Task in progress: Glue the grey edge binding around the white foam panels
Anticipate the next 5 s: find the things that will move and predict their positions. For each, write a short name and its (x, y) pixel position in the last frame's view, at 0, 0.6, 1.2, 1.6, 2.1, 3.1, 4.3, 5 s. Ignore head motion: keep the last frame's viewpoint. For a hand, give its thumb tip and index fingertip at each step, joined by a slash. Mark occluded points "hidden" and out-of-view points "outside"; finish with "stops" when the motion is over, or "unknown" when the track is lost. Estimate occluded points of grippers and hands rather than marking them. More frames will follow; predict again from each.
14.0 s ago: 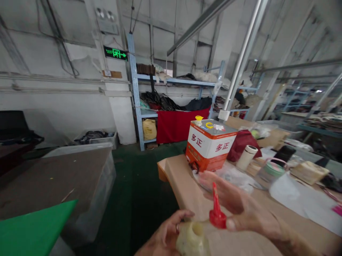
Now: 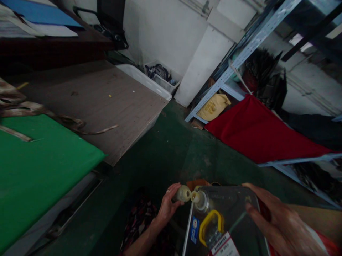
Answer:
right hand: (250, 200)/(242, 186) (248, 201)/(241, 186) (247, 201)/(241, 186) (247, 201)/(242, 185) (248, 202)/(242, 186) (245, 202)/(239, 185) (242, 201)/(237, 184) (242, 201)/(237, 184)

